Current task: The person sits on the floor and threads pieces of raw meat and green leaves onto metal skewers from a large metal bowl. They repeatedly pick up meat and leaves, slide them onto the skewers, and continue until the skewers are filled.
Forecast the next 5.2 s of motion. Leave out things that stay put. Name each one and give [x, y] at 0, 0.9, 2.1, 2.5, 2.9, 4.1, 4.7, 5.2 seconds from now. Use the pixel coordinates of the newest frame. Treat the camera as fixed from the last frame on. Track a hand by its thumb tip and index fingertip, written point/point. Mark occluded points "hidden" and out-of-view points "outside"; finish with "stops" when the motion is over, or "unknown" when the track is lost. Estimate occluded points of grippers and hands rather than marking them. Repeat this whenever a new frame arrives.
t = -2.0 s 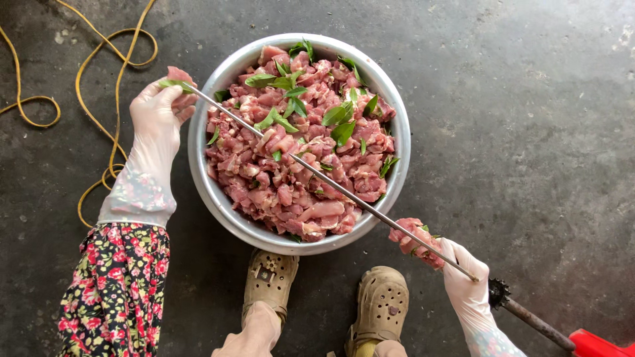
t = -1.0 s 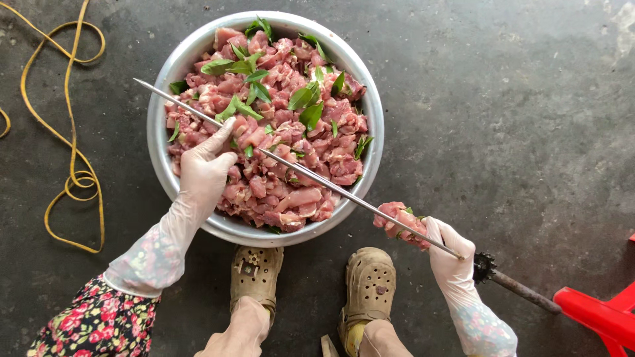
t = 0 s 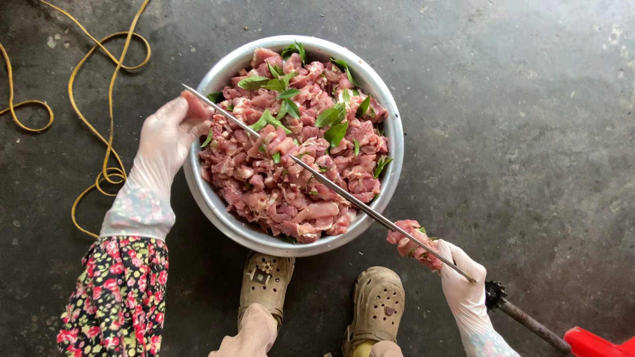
raw meat piece: [196, 109] [266, 127] [266, 125] hidden hidden hidden hidden hidden
raw meat piece with green leaf: hidden hidden [248, 184] [208, 119] [186, 85] [257, 133] [259, 129] [263, 127]
left hand: [187, 102]/[195, 100] [257, 141]/[265, 120] [253, 188]/[251, 175] [205, 117]/[210, 110] [189, 90]/[186, 78] [257, 176]/[262, 167] [256, 189]/[256, 179] [253, 183]/[259, 176]

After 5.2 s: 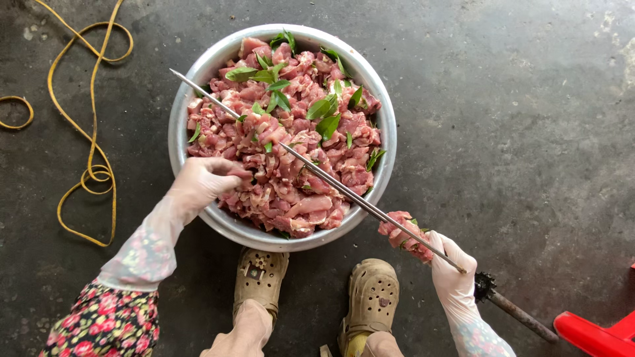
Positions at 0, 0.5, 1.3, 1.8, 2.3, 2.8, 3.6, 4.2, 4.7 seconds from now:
long pronged metal skewer with gear handle: [363, 203] [368, 200] [361, 183] [352, 156] [368, 171] [384, 186] [373, 190] [380, 200] [321, 131]
raw meat piece: [239, 175] [191, 103] [206, 86] [204, 83] [202, 80] [201, 77] [195, 79] [254, 109] hidden
left hand: [239, 179]/[245, 172] [176, 86]/[184, 84] [204, 79]/[208, 73] [242, 80]/[233, 62] unknown
right hand: [433, 240]/[428, 234] [431, 232]/[428, 226] [435, 179]/[427, 178] [429, 169]/[420, 169] unknown

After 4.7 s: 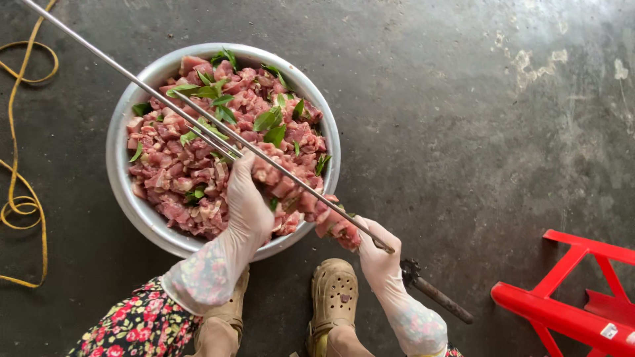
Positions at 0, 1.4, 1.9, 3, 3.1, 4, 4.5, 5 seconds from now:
long pronged metal skewer with gear handle: [260, 156] [280, 171] [280, 168] [291, 184] [293, 192] [298, 202] [299, 212] [297, 207]
raw meat piece with leaf scrap: hidden hidden [219, 186] [158, 148] [134, 131] [64, 88] [72, 97] [140, 128]
left hand: [251, 146]/[257, 162] [198, 196]/[199, 191] [221, 188]/[217, 187] [156, 154]/[153, 149] [129, 137]/[129, 130] [65, 91]/[51, 77] [63, 90]/[67, 82] [133, 132]/[145, 119]
right hand: [359, 225]/[351, 222] [362, 235]/[357, 230] [361, 235]/[357, 230] [366, 238]/[361, 232] [366, 240]/[362, 233] stops

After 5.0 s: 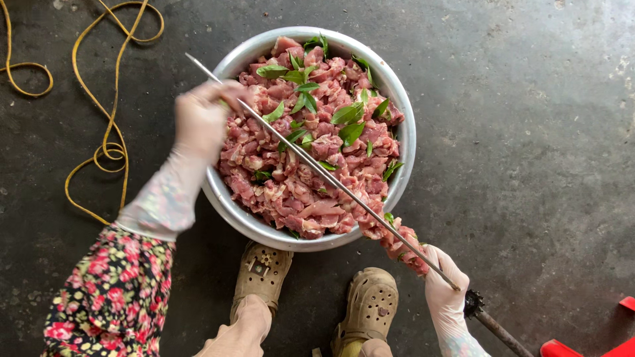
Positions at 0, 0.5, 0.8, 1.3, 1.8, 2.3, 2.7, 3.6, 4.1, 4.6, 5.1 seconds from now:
raw meat piece with leaf scrap: [238, 97] [257, 120] [257, 118] [258, 117] [263, 116] [261, 116] [258, 114] [265, 109] [260, 115] [256, 119] hidden
raw meat piece with green leaf: hidden hidden hidden hidden hidden hidden hidden [251, 171] [189, 68] [185, 51] [283, 131]
left hand: [231, 100]/[244, 89] [260, 176]/[262, 174] [240, 160]/[240, 149] [251, 155]/[247, 143] [231, 130]/[232, 128] [242, 147]/[240, 145] [267, 167]/[268, 165] [255, 169]/[261, 159] [193, 75]/[192, 59] [185, 58]/[182, 40] [273, 135]/[286, 119]

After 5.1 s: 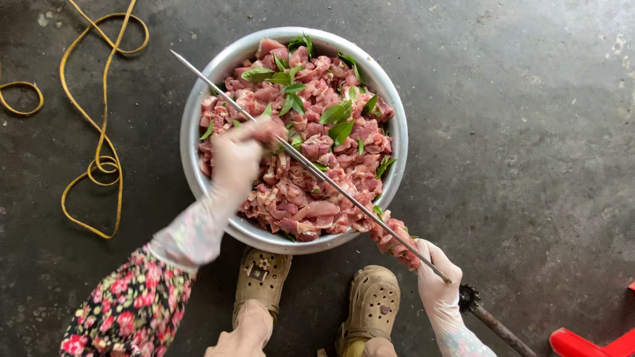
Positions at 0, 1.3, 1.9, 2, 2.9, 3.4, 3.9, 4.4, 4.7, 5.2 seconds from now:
raw meat piece with green leaf: [269, 131] [278, 146] hidden hidden hidden hidden hidden hidden hidden hidden
pale raw meat piece: hidden [170, 92] [144, 58] [144, 59] [283, 143] hidden hidden hidden hidden hidden
raw meat piece: hidden hidden hidden hidden hidden hidden [195, 107] [159, 62] [270, 132] hidden
broad green leaf: hidden [238, 152] [238, 152] [238, 152] [238, 152] [238, 152] [238, 152] [238, 152] [236, 147] [233, 139]
left hand: [259, 135]/[271, 119] [174, 93]/[180, 94] [142, 56]/[146, 55] [144, 52]/[149, 54] [263, 146]/[275, 133] [252, 169]/[253, 167] [187, 105]/[197, 100] [160, 72]/[162, 56] [255, 134]/[266, 120] [226, 134]/[225, 131]

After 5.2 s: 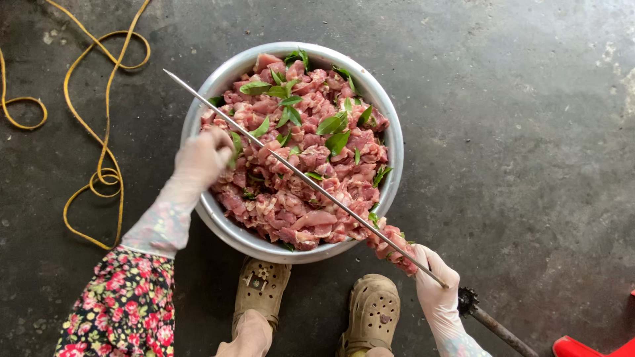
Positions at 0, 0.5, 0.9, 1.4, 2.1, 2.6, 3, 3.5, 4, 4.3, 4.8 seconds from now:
broad green leaf: [234, 151] [172, 85] [183, 94] [214, 113] [196, 109] [197, 107] [277, 137] hidden hidden hidden hidden
raw meat piece: hidden hidden hidden hidden [172, 110] [163, 82] [276, 145] hidden hidden hidden hidden
dark pink raw meat strip: hidden hidden hidden hidden hidden hidden hidden hidden [227, 176] [185, 142] [158, 84]
left hand: [228, 146]/[227, 143] [161, 82]/[158, 79] [176, 94]/[175, 93] [245, 173]/[235, 172] [173, 110]/[178, 102] [161, 91]/[168, 79] [252, 142]/[263, 129] [239, 168]/[234, 163] [218, 178]/[228, 175] [183, 137]/[187, 136] [162, 95]/[159, 83]
right hand: [416, 255]/[412, 248] [422, 254]/[417, 247] [425, 253]/[421, 247] [422, 256]/[420, 249] [422, 245]/[418, 239] [422, 245]/[419, 238] [418, 243]/[416, 237] stops

